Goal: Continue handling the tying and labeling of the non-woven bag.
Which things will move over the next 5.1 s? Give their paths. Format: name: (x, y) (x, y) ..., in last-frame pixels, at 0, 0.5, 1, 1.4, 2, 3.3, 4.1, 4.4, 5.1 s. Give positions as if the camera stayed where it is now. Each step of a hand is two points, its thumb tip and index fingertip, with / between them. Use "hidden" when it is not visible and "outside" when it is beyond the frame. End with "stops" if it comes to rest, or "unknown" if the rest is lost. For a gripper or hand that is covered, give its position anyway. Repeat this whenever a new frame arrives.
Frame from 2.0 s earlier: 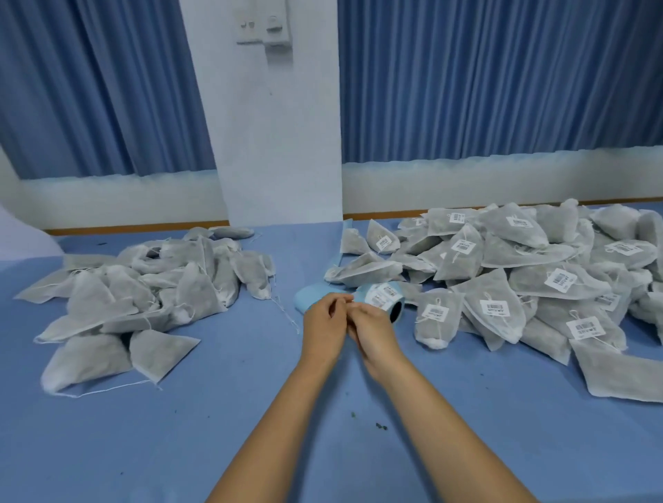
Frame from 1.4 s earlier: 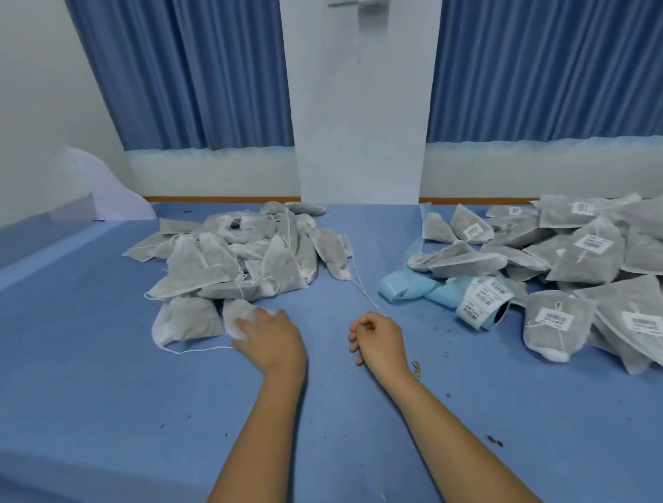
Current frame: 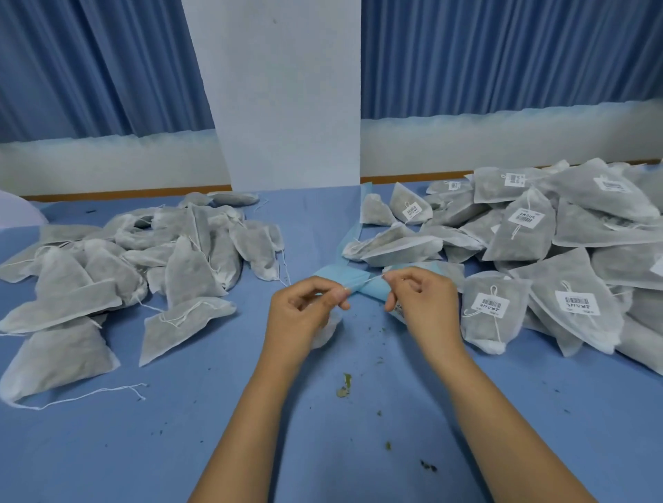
filled white drawstring bag: (326, 328) (324, 319) (321, 333) (325, 339) (324, 341) (327, 320) (334, 311) (334, 311) (341, 297)
roll of barcode labels on blue backing: (399, 301) (399, 301) (399, 301) (399, 301) (399, 301) (399, 301) (399, 301) (418, 293) (424, 281)
left hand: (342, 288)/(346, 298) (353, 316)/(359, 312) (342, 293)/(347, 293) (347, 295)/(352, 302) (346, 297)/(353, 308) (329, 292)/(328, 303) (334, 287)/(289, 239) (325, 291)/(322, 289) (347, 299)/(353, 286)
right hand: (390, 274)/(381, 282) (356, 300)/(349, 305) (348, 305)/(343, 313) (352, 296)/(351, 300) (347, 297)/(351, 297) (403, 262)/(400, 267) (350, 310)/(345, 313) (451, 266)/(459, 306) (372, 289)/(370, 295)

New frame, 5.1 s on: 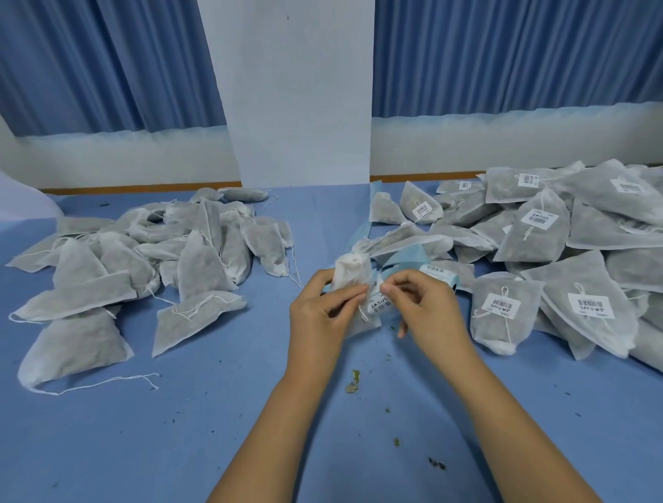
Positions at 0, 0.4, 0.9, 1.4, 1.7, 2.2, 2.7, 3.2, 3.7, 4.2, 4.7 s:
filled white drawstring bag: (354, 290) (355, 290) (360, 299) (360, 304) (306, 295) (333, 302) (310, 294) (314, 295) (318, 296) (352, 291) (342, 300)
roll of barcode labels on blue backing: (435, 278) (432, 280) (434, 282) (435, 283) (432, 281) (431, 288) (426, 297) (414, 298) (423, 301) (427, 292) (427, 292)
white barcode sticker: hidden hidden hidden (368, 319) (299, 272) (342, 286) (308, 272) (310, 273) (316, 275) (357, 291) (379, 291)
left hand: (357, 294)/(363, 282) (365, 300)/(369, 290) (370, 303)/(371, 294) (355, 302)/(362, 308) (281, 279)/(293, 285) (321, 282)/(329, 283) (291, 273)/(302, 278) (292, 274)/(305, 280) (297, 275)/(311, 281) (354, 294)/(362, 294) (341, 293)/(342, 266)
right hand: (381, 286)/(380, 291) (371, 301)/(363, 300) (373, 303)/(365, 299) (370, 308)/(363, 312) (386, 294)/(384, 284) (396, 287)/(413, 277) (356, 337)/(394, 342) (372, 315)/(396, 304) (449, 254)/(454, 290) (367, 277)/(356, 309) (378, 282)/(369, 309)

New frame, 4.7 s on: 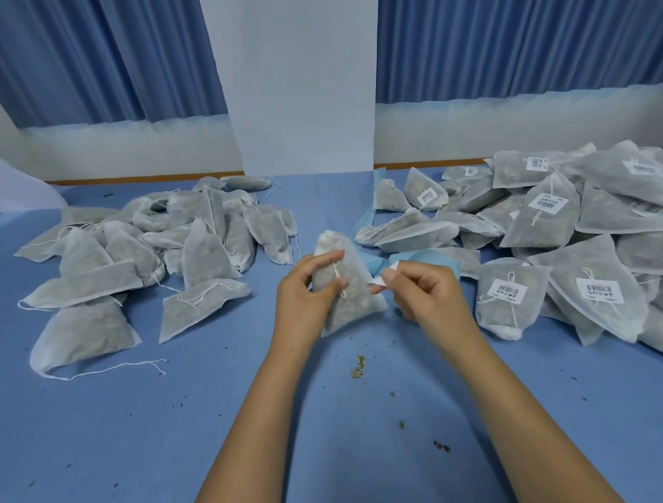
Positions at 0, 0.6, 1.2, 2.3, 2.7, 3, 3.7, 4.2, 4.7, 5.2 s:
filled white drawstring bag: (347, 285) (366, 313) (368, 302) (359, 281) (471, 288) (584, 303) outside outside hidden hidden
filled white drawstring bag: (199, 305) (199, 305) (199, 305) (199, 305) (199, 305) (199, 305) (199, 305) (199, 305) (190, 307) (308, 294)
white barcode sticker: (384, 276) (359, 293) (370, 281) (360, 271) (470, 267) (593, 289) outside outside hidden hidden
left hand: (345, 279)/(346, 252) (367, 301)/(384, 271) (372, 301)/(372, 256) (358, 269)/(360, 238) (493, 273)/(500, 235) (617, 266)/(552, 227) outside/(641, 223) (450, 270)/(467, 266) (228, 314)/(210, 277) (318, 278)/(314, 279)
right hand: (383, 268)/(374, 295) (362, 297)/(354, 314) (375, 285)/(376, 305) (369, 275)/(386, 285) (504, 276)/(498, 278) (656, 294)/outside (645, 250)/(630, 244) (437, 285)/(435, 291) (319, 326)/(311, 331) (324, 276)/(326, 263)

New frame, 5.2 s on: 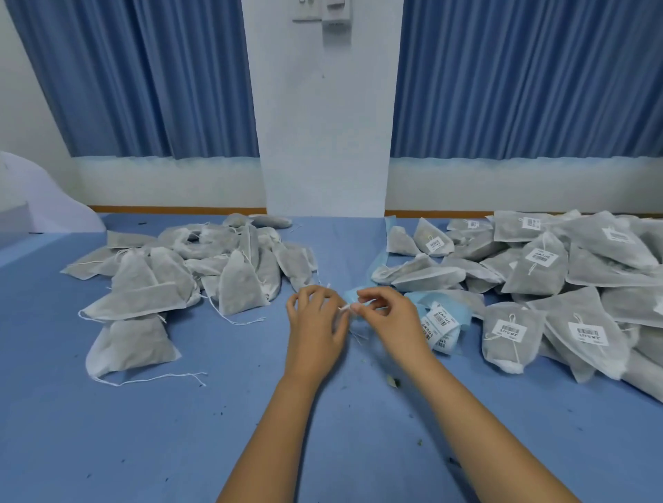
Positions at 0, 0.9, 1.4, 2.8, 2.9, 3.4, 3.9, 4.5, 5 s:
filled white drawstring bag: (337, 322) (333, 348) (343, 346) (350, 342) (351, 343) (351, 348) (353, 352) (351, 355) (334, 323)
left hand: (346, 308)/(341, 309) (371, 320)/(371, 329) (362, 317)/(364, 325) (351, 315)/(358, 317) (354, 316)/(360, 317) (356, 318)/(362, 319) (359, 315)/(364, 322) (364, 317)/(366, 321) (335, 313)/(325, 305)
right hand: (353, 306)/(355, 295) (402, 297)/(403, 291) (386, 306)/(381, 306) (362, 325)/(362, 328) (358, 328)/(359, 329) (359, 324)/(364, 326) (368, 310)/(374, 312) (375, 314)/(379, 319) (401, 297)/(403, 300)

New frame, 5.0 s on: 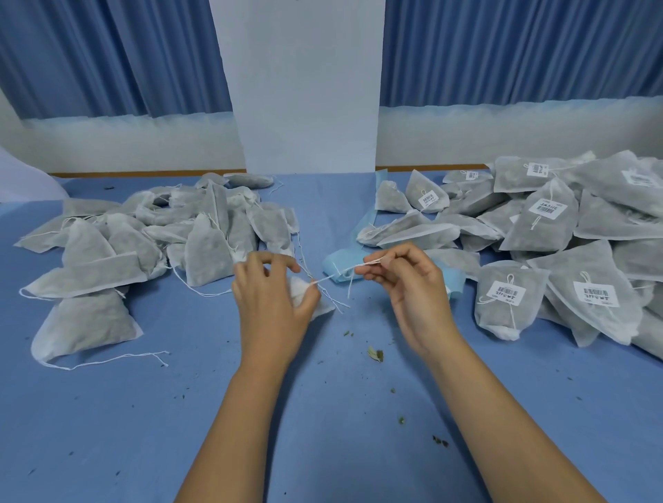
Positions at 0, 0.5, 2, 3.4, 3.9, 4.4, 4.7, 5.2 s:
filled white drawstring bag: (306, 294) (326, 293) (306, 282) (343, 291) (357, 298) (302, 293) (327, 301) (348, 315)
roll of barcode labels on blue backing: (445, 283) (445, 283) (405, 280) (459, 277) (450, 284) (435, 278) (430, 277) (442, 287)
white barcode sticker: hidden hidden hidden hidden (375, 308) (297, 259) (339, 274) (359, 279)
left hand: (308, 281)/(297, 273) (294, 280)/(303, 258) (303, 270)/(273, 257) (339, 274)/(348, 260) (367, 285)/(371, 282) (277, 261)/(286, 262) (323, 268)/(325, 270) (351, 276)/(355, 273)
right hand: (383, 260)/(383, 264) (349, 273)/(350, 277) (390, 253)/(405, 291) (395, 288)/(393, 280) (373, 293)/(369, 292) (391, 279)/(392, 276) (401, 260)/(404, 269) (373, 282)/(365, 293)

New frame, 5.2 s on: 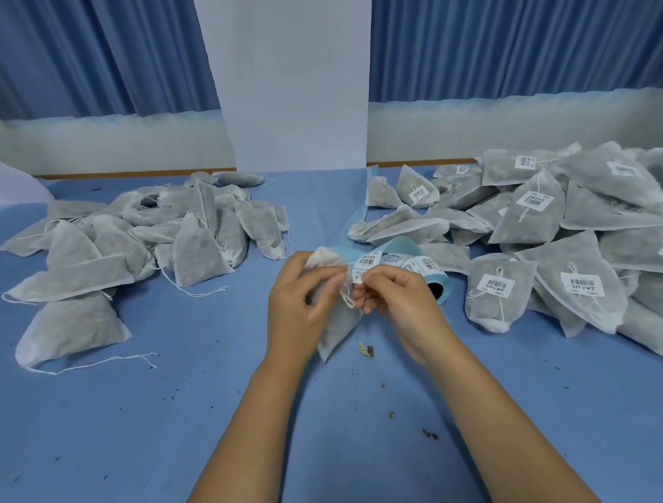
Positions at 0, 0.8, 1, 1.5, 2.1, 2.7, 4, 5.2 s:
filled white drawstring bag: (337, 311) (350, 311) (350, 312) (352, 297) (477, 296) (583, 144) stops
filled white drawstring bag: (199, 253) (199, 253) (199, 253) (199, 253) (199, 253) (199, 253) (196, 250) (323, 293)
white barcode sticker: (347, 275) (345, 279) (349, 280) (357, 273) (547, 270) hidden hidden hidden
left hand: (338, 272)/(343, 268) (356, 300)/(357, 249) (359, 296)/(355, 245) (360, 270)/(331, 214) (559, 273)/(523, 256) (645, 181)/(597, 189) (205, 263)/(173, 266) (347, 287)/(346, 290)
right hand: (361, 277)/(354, 288) (355, 283)/(362, 295) (356, 285)/(369, 295) (361, 267)/(369, 261) (569, 260)/(560, 277) (637, 206)/(618, 200) (285, 328)/(272, 328) (361, 287)/(356, 287)

